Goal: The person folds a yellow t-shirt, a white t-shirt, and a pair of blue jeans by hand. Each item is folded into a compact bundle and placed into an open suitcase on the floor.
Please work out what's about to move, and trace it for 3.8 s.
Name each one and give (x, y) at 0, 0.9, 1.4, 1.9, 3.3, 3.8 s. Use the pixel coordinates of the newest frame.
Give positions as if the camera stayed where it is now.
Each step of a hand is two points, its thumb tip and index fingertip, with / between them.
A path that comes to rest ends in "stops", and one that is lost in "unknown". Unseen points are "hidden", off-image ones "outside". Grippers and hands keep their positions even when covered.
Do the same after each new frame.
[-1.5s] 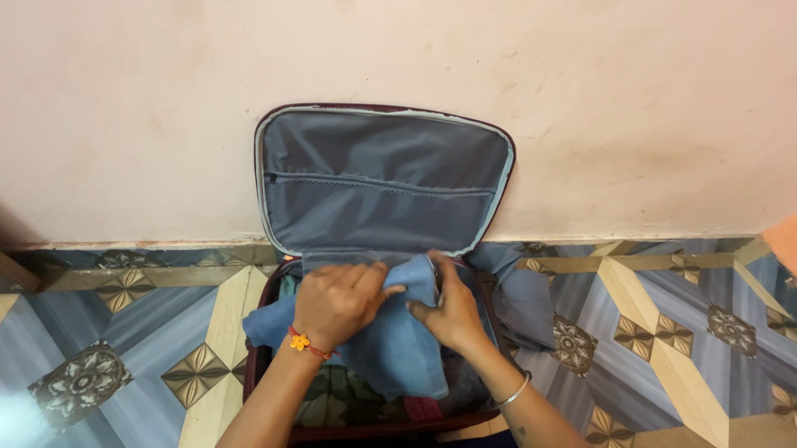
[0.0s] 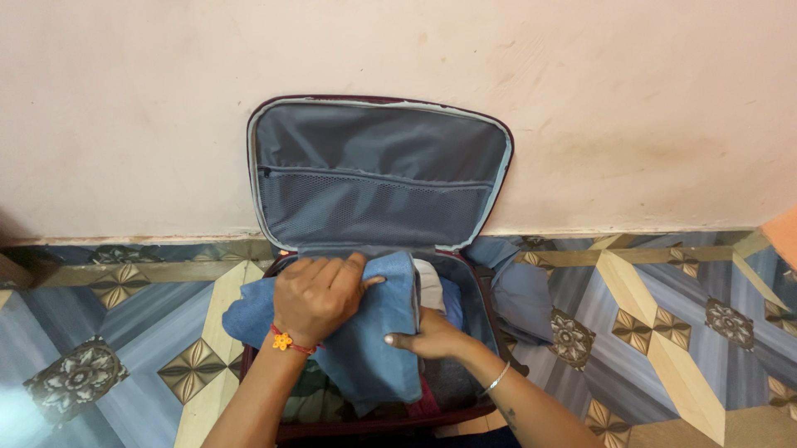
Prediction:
blue jeans: (367, 330) (366, 321) (400, 311) (422, 245) (390, 288) (380, 330)
left hand: (380, 272)/(357, 260) (325, 239)/(293, 213) (338, 246)/(306, 231) (423, 290)/(410, 263) (326, 253)/(356, 248) (278, 236)/(301, 238)
right hand: (386, 343)/(388, 316) (402, 321)/(397, 285) (469, 267)/(444, 253) (419, 306)/(398, 266) (473, 264)/(467, 252) (463, 266)/(439, 262)

